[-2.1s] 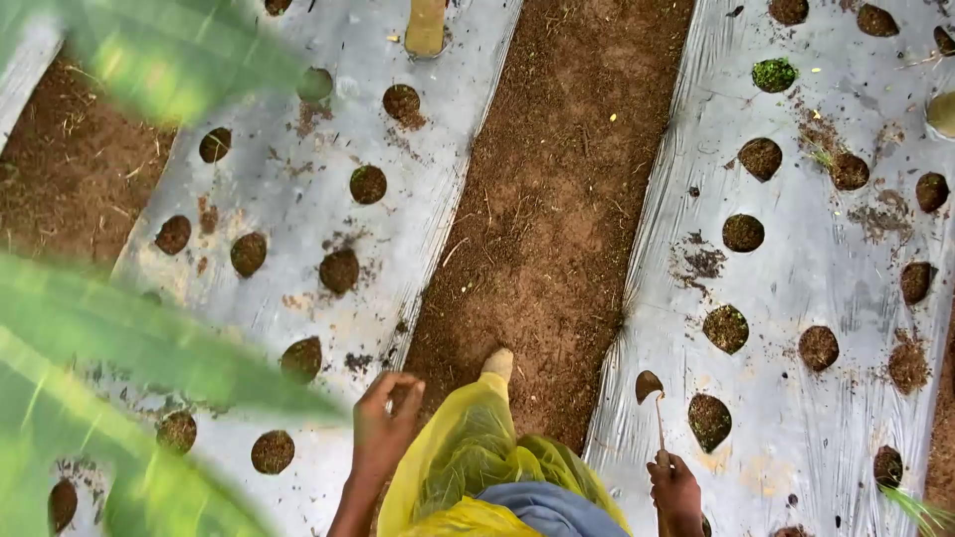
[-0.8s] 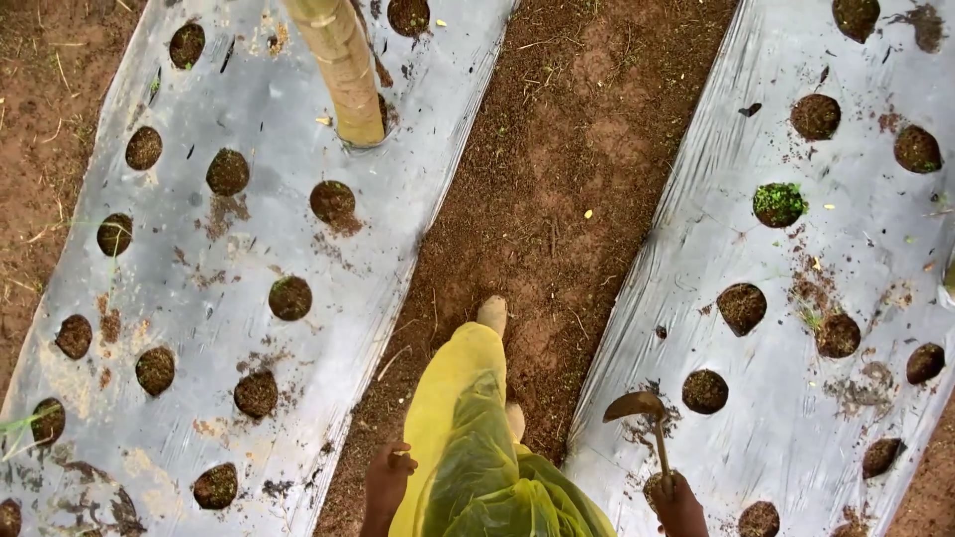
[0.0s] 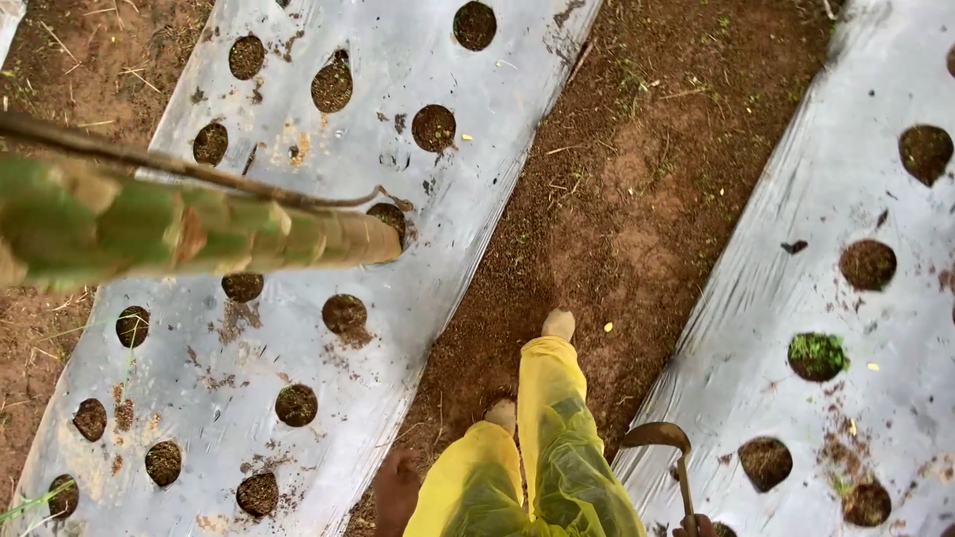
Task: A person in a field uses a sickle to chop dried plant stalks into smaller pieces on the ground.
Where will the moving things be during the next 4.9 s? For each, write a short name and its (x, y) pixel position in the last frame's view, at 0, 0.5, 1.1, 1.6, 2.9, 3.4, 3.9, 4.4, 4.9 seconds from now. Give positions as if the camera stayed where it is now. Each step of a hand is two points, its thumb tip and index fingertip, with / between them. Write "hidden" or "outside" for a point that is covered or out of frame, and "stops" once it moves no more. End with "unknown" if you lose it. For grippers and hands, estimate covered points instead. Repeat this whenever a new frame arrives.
sickle with wooden handle: (683, 474) (728, 336) (766, 232) (811, 182) (835, 39) (840, 47) (848, 61) (855, 30) outside
left hand: (408, 467)/(417, 454) (492, 319)/(490, 314) (514, 146)/(515, 153) (550, 92)/(552, 103) outside outside outside outside outside
right hand: (676, 512)/(675, 521) (737, 400)/(735, 390) (771, 260)/(778, 267) (814, 206)/(818, 215) (816, 47)/(815, 49) (814, 53)/(813, 56) (820, 67)/(819, 72) (832, 39)/(828, 44) outside/(801, 2)

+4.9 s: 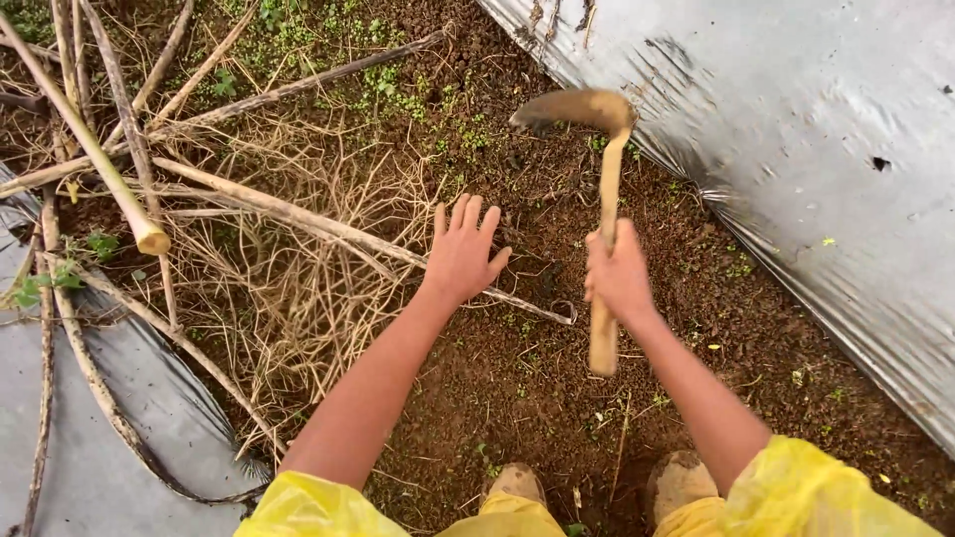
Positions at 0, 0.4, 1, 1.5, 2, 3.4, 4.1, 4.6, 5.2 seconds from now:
sickle with wooden handle: (610, 194) (591, 249) (571, 248) (549, 244) (528, 163) (549, 296) (591, 275) (610, 264) (559, 291)
pale dried stalk with dark end: (336, 228) (336, 228) (336, 228) (336, 228) (336, 228) (336, 228) (336, 228) (338, 240) (342, 209)
left hand: (509, 251)/(495, 214) (494, 233)/(470, 208) (479, 233)/(459, 206) (478, 230)/(458, 197) (481, 228)/(456, 196) (501, 239)/(493, 203) (470, 263)/(471, 234) (430, 275)/(426, 260) (420, 218)/(417, 202)
right hand: (590, 239)/(590, 236) (579, 297)/(578, 300) (564, 290)/(566, 290) (550, 287)/(552, 287) (524, 199)/(524, 199) (542, 335)/(541, 328) (574, 322)/(580, 306) (590, 315)/(596, 295) (542, 351)/(543, 341)

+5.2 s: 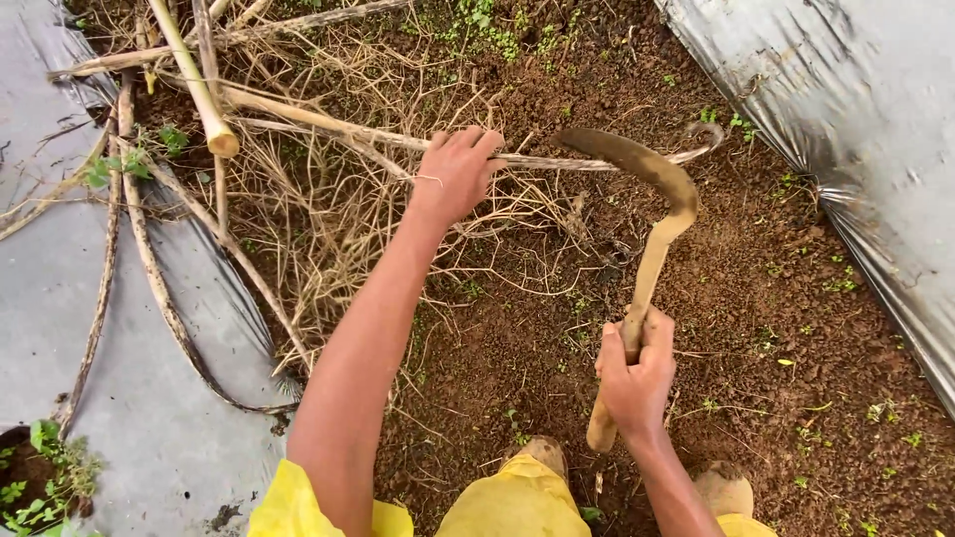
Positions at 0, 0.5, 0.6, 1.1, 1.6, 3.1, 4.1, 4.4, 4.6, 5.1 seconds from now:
sickle with wooden handle: (651, 268) (619, 255) (627, 249) (624, 273) (618, 280) (745, 273) (708, 276) (759, 270) (821, 280) (704, 257)
pale dried stalk with dark end: (418, 145) (430, 139) (430, 140) (428, 149) (380, 124) (534, 135) (619, 115) (625, 73) (670, 64) (542, 126)
left hand: (503, 166)/(502, 148) (525, 157)/(524, 155) (524, 159)/(518, 155) (520, 167)/(514, 168) (530, 149)/(527, 154) (580, 143)/(604, 106) (597, 129)/(602, 106) (639, 78)/(645, 73) (694, 73)/(726, 41) (532, 145)/(531, 140)
right hand: (616, 330)/(621, 319) (590, 312)/(602, 297) (594, 310)/(607, 296) (582, 328)/(588, 308) (582, 332)/(585, 313) (668, 316)/(678, 301) (645, 323)/(654, 306) (677, 310)/(688, 300) (720, 312)/(737, 301) (654, 310)/(662, 290)

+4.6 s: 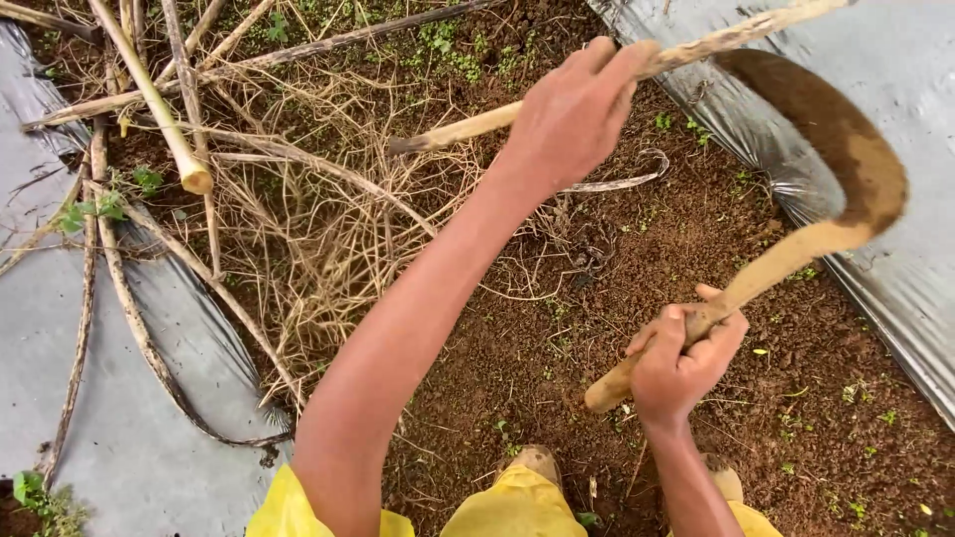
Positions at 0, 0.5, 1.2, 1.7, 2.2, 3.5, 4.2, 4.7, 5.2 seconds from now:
sickle with wooden handle: (768, 268) (664, 260) (640, 283) (643, 271) (577, 258) (610, 281) (648, 294) (582, 271) (601, 273)
pale dried stalk with dark end: (612, 78) (504, 142) (442, 172) (448, 175) (405, 208) (507, 158) (499, 160) (521, 134) (495, 159)
left hand: (633, 85)/(657, 54) (495, 160)/(494, 156) (469, 168)/(463, 172) (465, 171)/(464, 175) (478, 162)/(476, 170) (483, 189)/(475, 176) (478, 178)/(477, 182) (488, 157)/(487, 163) (475, 179)/(475, 182)
right hand: (681, 306)/(694, 294) (621, 310)/(627, 289) (587, 318)/(596, 297) (597, 313)/(599, 298) (567, 311)/(566, 296) (588, 326)/(592, 305) (593, 324)/(599, 310) (574, 324)/(573, 310) (585, 323)/(583, 307)

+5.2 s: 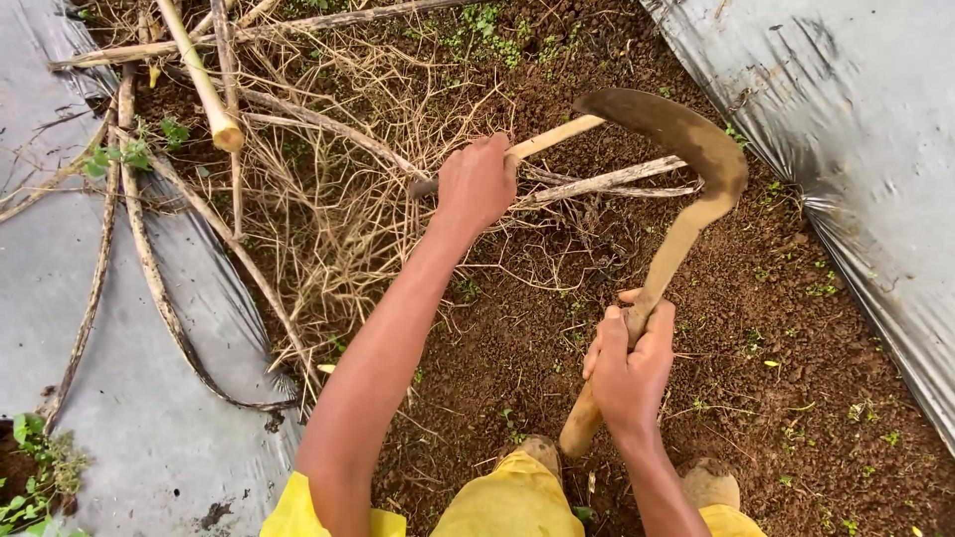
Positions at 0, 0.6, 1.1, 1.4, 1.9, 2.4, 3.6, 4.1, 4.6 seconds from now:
sickle with wooden handle: (671, 254) (605, 266) (642, 268) (604, 314) (649, 350) (649, 350) (649, 350) (650, 315) (724, 175)
pale dried stalk with dark end: (534, 145) (515, 159) (508, 147) (516, 138) (607, 214) (601, 219) (620, 224) (697, 295) (697, 295)
straight grey-white stalk piece: (604, 180) (604, 180) (604, 180) (604, 180) (604, 180) (604, 180) (605, 236) (657, 250) (657, 250)
bunch of dry branching twigs: (370, 201) (370, 201) (370, 201) (370, 201) (370, 201) (370, 201) (370, 201) (370, 201) (442, 182)
left hand: (512, 163)/(511, 167) (505, 162)/(495, 175) (488, 164)/(491, 176) (493, 158)/(497, 170) (586, 237)/(579, 231) (589, 196)/(607, 190) (547, 255)/(554, 253) (601, 248)/(603, 247) (504, 220)/(506, 154)
right hand: (618, 313)/(616, 298) (583, 316)/(576, 316) (608, 320)/(601, 311) (612, 356)/(601, 347) (614, 227)/(622, 196) (578, 222)/(595, 201) (644, 261)/(632, 242) (632, 373)/(628, 359) (722, 217)/(715, 214)

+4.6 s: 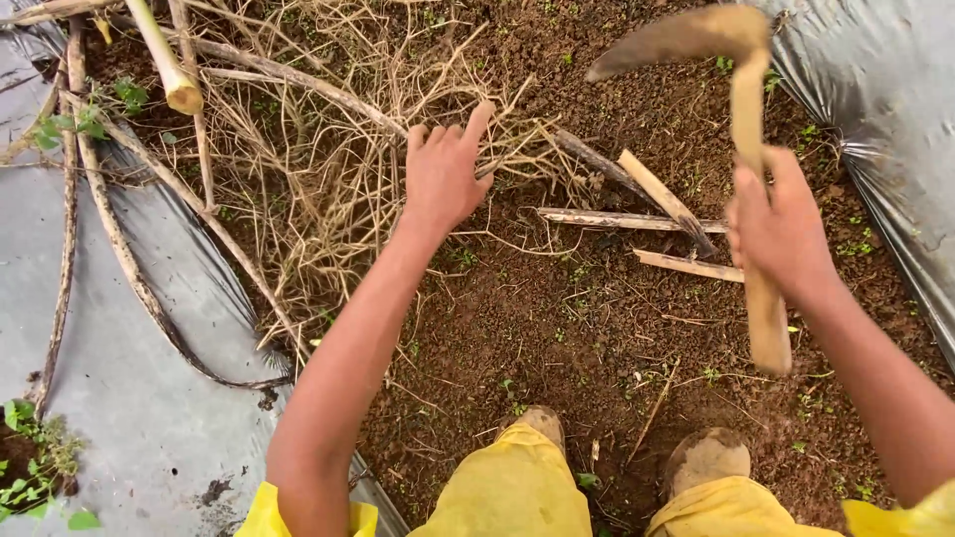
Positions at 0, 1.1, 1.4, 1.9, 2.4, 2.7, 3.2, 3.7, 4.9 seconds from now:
sickle with wooden handle: (748, 134) (723, 120) (757, 199) (903, 174) outside outside outside (932, 156) (615, 267)
pale dried stalk with dark end: (667, 201) (667, 201) (667, 201) (667, 201) (661, 257) (673, 202) (790, 193) (739, 201) (739, 201)
thin stalk piece with curled tip: (612, 170) (612, 170) (612, 170) (612, 170) (612, 170) (612, 170) (863, 205) (768, 162) (768, 162)
straight grey-white stalk piece: (627, 221) (627, 221) (627, 221) (627, 221) (599, 204) (600, 176) (655, 163) (661, 171) (661, 171)
short tan stalk piece: (689, 267) (689, 267) (689, 267) (689, 267) (699, 291) (677, 256) (788, 241) (747, 237) (747, 237)
bunch of dry branching twigs: (418, 142) (431, 131) (429, 133) (417, 149) (417, 149) (417, 149) (417, 149) (417, 149) (374, 74)
left hand: (492, 183)/(492, 105) (466, 156)/(459, 81) (474, 159)/(462, 80) (662, 327)/(717, 275) (631, 252)/(664, 258) (636, 244)/(707, 188) (733, 169)/(835, 165) (567, 179)/(554, 121) (390, 98)/(394, 105)
right hand: (741, 173)/(732, 168) (712, 165)/(710, 164) (786, 252)/(778, 253) (848, 229)/(861, 235) (880, 252)/(888, 253) (889, 264)/(890, 263) (954, 277)/(949, 281) (766, 257)/(774, 250) (639, 289)/(646, 267)

